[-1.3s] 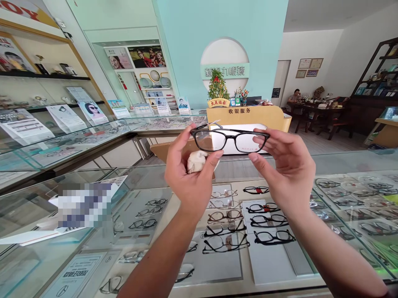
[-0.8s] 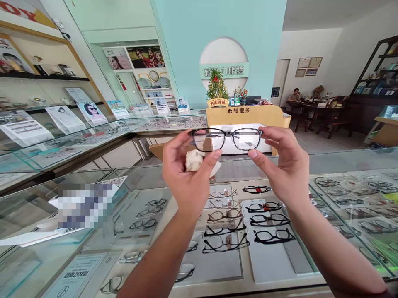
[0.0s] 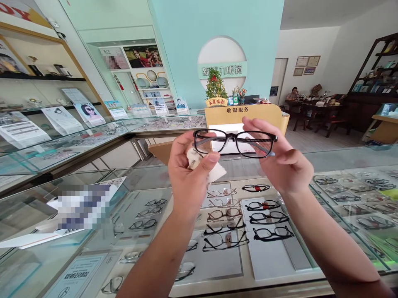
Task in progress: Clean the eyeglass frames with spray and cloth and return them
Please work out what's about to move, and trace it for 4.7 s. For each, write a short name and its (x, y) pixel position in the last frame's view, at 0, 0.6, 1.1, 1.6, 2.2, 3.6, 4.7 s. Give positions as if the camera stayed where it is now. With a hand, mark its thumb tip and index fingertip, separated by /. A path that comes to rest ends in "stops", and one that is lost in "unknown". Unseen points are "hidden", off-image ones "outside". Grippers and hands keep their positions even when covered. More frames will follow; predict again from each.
black rectangular eyeglasses: (234, 142) (247, 150) (238, 146) (245, 174) (246, 176) (262, 197) (262, 197)
black rounded eyeglasses with red tag: (256, 188) (256, 188) (256, 188) (256, 188) (256, 188) (259, 189) (227, 185)
cream cleaning cloth: (200, 161) (211, 165) (207, 164) (218, 179) (216, 169) (234, 207) (215, 207)
left hand: (220, 153)/(202, 135) (238, 161)/(214, 140) (234, 159)/(205, 138) (233, 157)/(236, 156) (226, 163)/(224, 166) (246, 203)/(238, 213) (228, 189)/(226, 197)
right hand: (272, 148)/(248, 126) (240, 155)/(245, 161) (240, 162)/(242, 157) (251, 164)/(243, 162) (254, 172)/(250, 174) (263, 184)/(261, 187) (237, 201)/(226, 188)

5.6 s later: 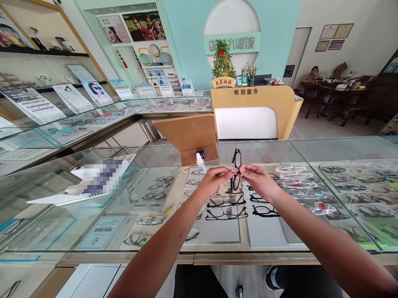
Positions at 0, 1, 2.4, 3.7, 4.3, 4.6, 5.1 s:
black rounded eyeglasses with red tag: (236, 170) (243, 169) (265, 151) (245, 167) (240, 172) (241, 169) (247, 164)
cream cleaning cloth: hidden (206, 181) (194, 159) hidden hidden hidden hidden
small white spray bottle: (201, 164) (201, 164) (200, 162) (217, 172) (221, 172) (226, 180) (200, 155)
left hand: (235, 173)/(232, 179) (200, 154)/(216, 156) (204, 156)/(193, 153) (208, 155)/(221, 174) (222, 167)/(224, 178) (235, 178)/(226, 185) (207, 158)/(204, 159)
right hand: (240, 168)/(239, 174) (246, 166)/(245, 171) (268, 150)/(264, 154) (245, 170)/(247, 172) (242, 175)/(242, 176) (243, 171)/(244, 172) (249, 166)/(250, 169)

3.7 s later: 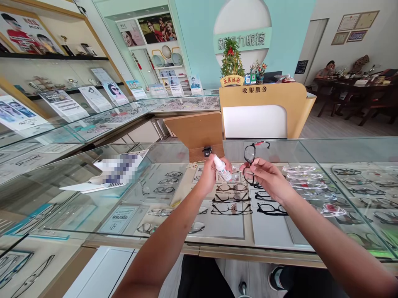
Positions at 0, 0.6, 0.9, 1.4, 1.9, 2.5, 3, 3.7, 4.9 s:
black rounded eyeglasses with red tag: (250, 164) (245, 168) (247, 166) (252, 161) (253, 160) (255, 159) (252, 163) (262, 155) (259, 161)
cream cleaning cloth: hidden hidden hidden hidden hidden (210, 157) (231, 169) (237, 171) (237, 183)
small white spray bottle: (222, 168) (226, 168) (231, 176) (207, 152) (207, 159) (208, 160) stops
left hand: (214, 151)/(226, 171) (228, 164)/(230, 175) (240, 174)/(231, 181) (213, 155)/(210, 156) (214, 162)/(208, 163) (210, 156)/(208, 145) (231, 160)/(227, 158) (235, 166)/(240, 165) (239, 176)/(238, 170)
right hand: (250, 167)/(252, 169) (247, 171)/(247, 172) (248, 168)/(249, 169) (254, 163)/(255, 166) (255, 162)/(256, 166) (257, 161)/(258, 164) (255, 166)/(255, 167) (264, 157)/(264, 160) (263, 165)/(261, 164)

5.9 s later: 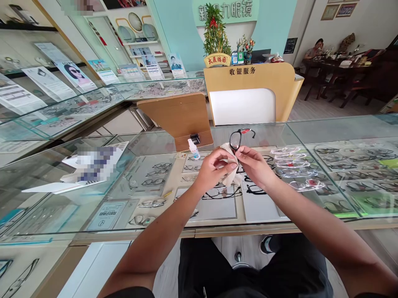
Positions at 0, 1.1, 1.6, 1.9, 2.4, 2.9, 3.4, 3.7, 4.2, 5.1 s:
black rounded eyeglasses with red tag: (236, 151) (236, 150) (238, 151) (233, 155) (232, 158) (230, 164) (232, 163) (230, 166) (231, 164) (229, 162)
cream cleaning cloth: (229, 164) (233, 165) (229, 166) (226, 164) (221, 160) (220, 168) (223, 163) (222, 174) stops
left hand: (238, 166)/(231, 161) (240, 165)/(237, 165) (227, 155)/(230, 162) unknown
right hand: (236, 153)/(238, 156) (237, 153)/(237, 156) (238, 153)/(239, 153) (235, 156)/(238, 159) (231, 165)/(235, 166) (230, 168)/(229, 171) (233, 163)/(233, 168) (229, 170)/(229, 174) (232, 168)/(230, 170) (230, 173)/(228, 172)

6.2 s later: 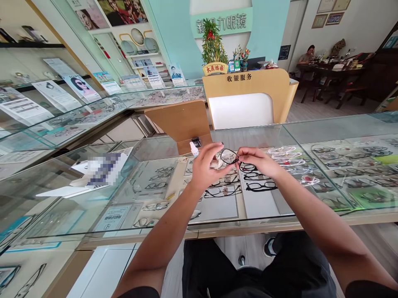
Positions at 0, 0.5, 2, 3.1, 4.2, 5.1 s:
black rounded eyeglasses with red tag: (238, 161) (217, 76) (233, 78) (230, 76) (231, 77) (230, 81)
cream cleaning cloth: (216, 161) (180, 108) (197, 110) (196, 108) (197, 108) (199, 110)
left hand: (231, 162)/(225, 147) (211, 103)/(164, 71) (224, 101)/(187, 67) (217, 98)/(191, 72) (220, 99)/(191, 71) (224, 100)/(189, 71)
right hand: (237, 158)/(240, 164) (244, 117)/(263, 67) (251, 98)/(263, 67) (250, 95)/(268, 60) (247, 100)/(266, 67) (274, 79)/(268, 74)

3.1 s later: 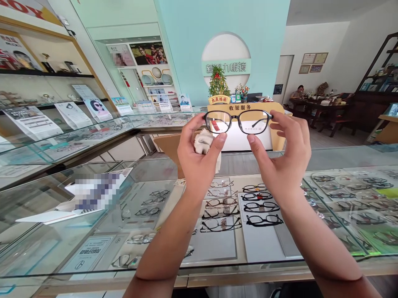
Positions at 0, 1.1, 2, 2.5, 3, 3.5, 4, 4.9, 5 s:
black rounded eyeglasses with red tag: (236, 121) (237, 122) (236, 125) (237, 126) (237, 126) (234, 126) (231, 127) (245, 127) (248, 120)
cream cleaning cloth: (205, 143) (206, 144) (208, 146) (208, 146) (210, 146) (206, 147) (206, 149) (228, 173) (227, 170)
left hand: (224, 136)/(204, 116) (226, 137)/(204, 116) (230, 139)/(203, 116) (231, 140)/(203, 116) (231, 138)/(207, 116) (229, 139)/(202, 117) (229, 139)/(200, 123) (242, 133)/(242, 153) (241, 136)/(237, 150)
right hand: (253, 136)/(267, 112) (250, 139)/(265, 116) (273, 126)/(267, 121) (269, 124)/(264, 123) (269, 127)/(264, 124) (266, 127)/(261, 126) (264, 125)/(257, 127) (244, 149)/(243, 145) (247, 145)/(246, 143)

